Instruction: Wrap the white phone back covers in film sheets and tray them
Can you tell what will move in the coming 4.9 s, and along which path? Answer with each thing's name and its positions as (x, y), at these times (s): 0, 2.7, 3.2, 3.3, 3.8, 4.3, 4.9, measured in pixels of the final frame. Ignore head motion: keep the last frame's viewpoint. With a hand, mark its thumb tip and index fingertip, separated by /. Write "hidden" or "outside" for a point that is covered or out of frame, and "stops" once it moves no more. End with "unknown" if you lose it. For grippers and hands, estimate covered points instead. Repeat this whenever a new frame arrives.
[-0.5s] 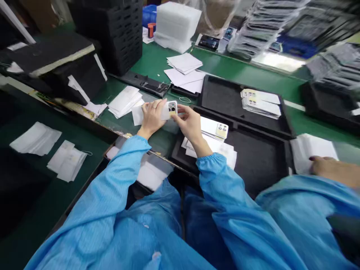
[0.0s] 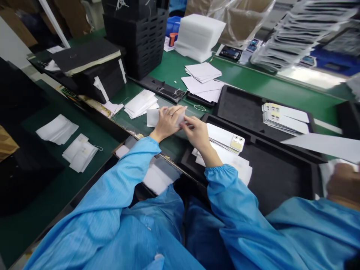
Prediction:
white phone back cover: (172, 116) (141, 99) stops
translucent film sleeve: (164, 117) (140, 100) stops
left hand: (183, 122)/(185, 108) (187, 112)/(188, 104) (180, 113)/(180, 107) (180, 113)/(180, 107) (178, 115)/(179, 110) (173, 114)/(177, 112) (153, 175)/(148, 168)
right hand: (181, 123)/(178, 118) (231, 69)/(230, 70) unknown

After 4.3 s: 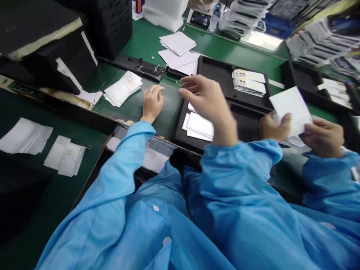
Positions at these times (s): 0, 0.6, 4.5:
bundle of white film sleeves: (157, 157) (154, 159) (150, 163)
left hand: (160, 95)/(164, 93) (151, 159)/(145, 155) (145, 159)/(145, 158)

